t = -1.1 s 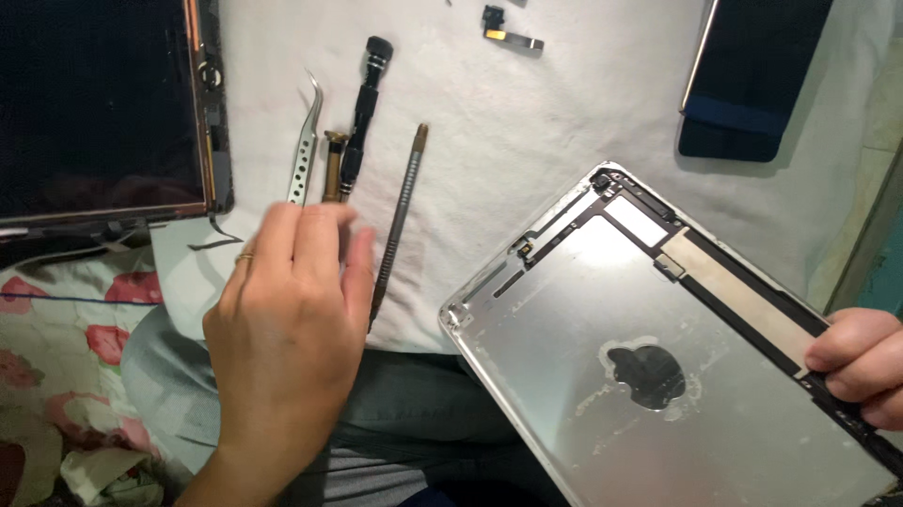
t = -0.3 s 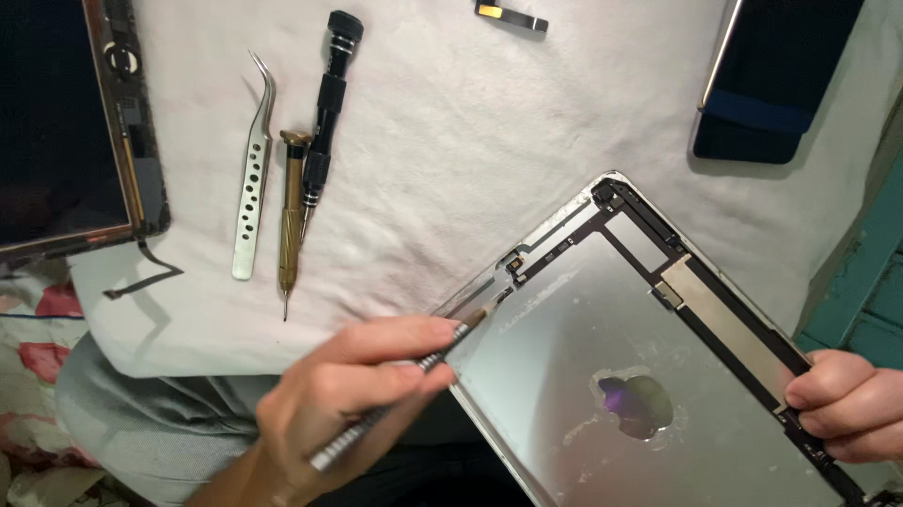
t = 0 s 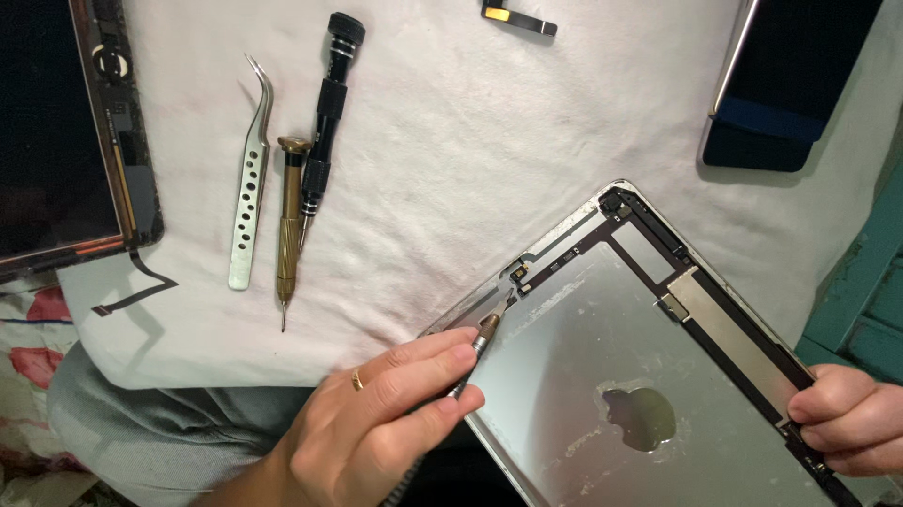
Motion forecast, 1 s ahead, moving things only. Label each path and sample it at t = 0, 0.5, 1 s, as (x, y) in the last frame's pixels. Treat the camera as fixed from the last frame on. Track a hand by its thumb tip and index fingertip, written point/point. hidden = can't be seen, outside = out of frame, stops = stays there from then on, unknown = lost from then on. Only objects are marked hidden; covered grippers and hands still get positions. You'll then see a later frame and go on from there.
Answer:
metal precision craft knife: (454, 389) (459, 377) (481, 385)
left hand: (466, 413)/(453, 407) (470, 405)/(458, 400) (502, 413)/(474, 423)
right hand: (835, 437)/(841, 472) (836, 439)/(844, 473) (841, 454)/(852, 493)

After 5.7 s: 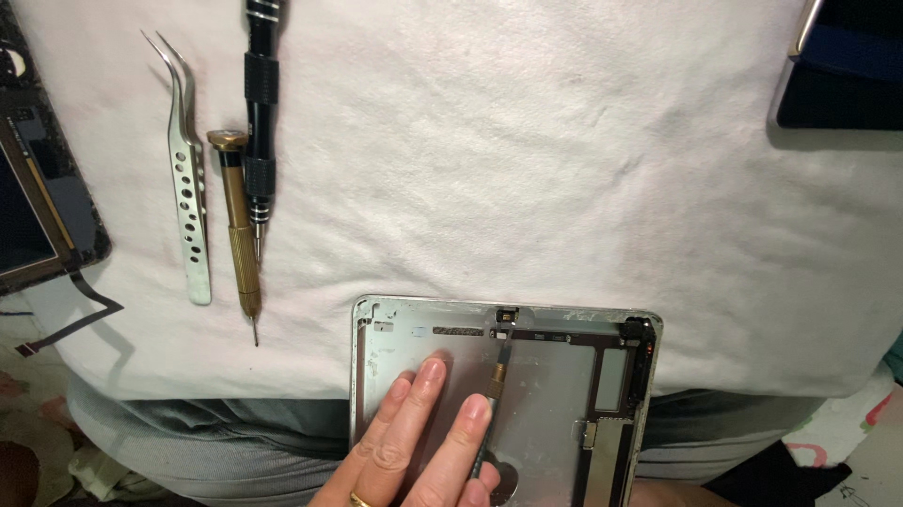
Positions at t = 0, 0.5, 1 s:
metal precision craft knife: (488, 430) (479, 430) (460, 462)
left hand: (472, 471)/(479, 409) (474, 471)/(473, 405) outside

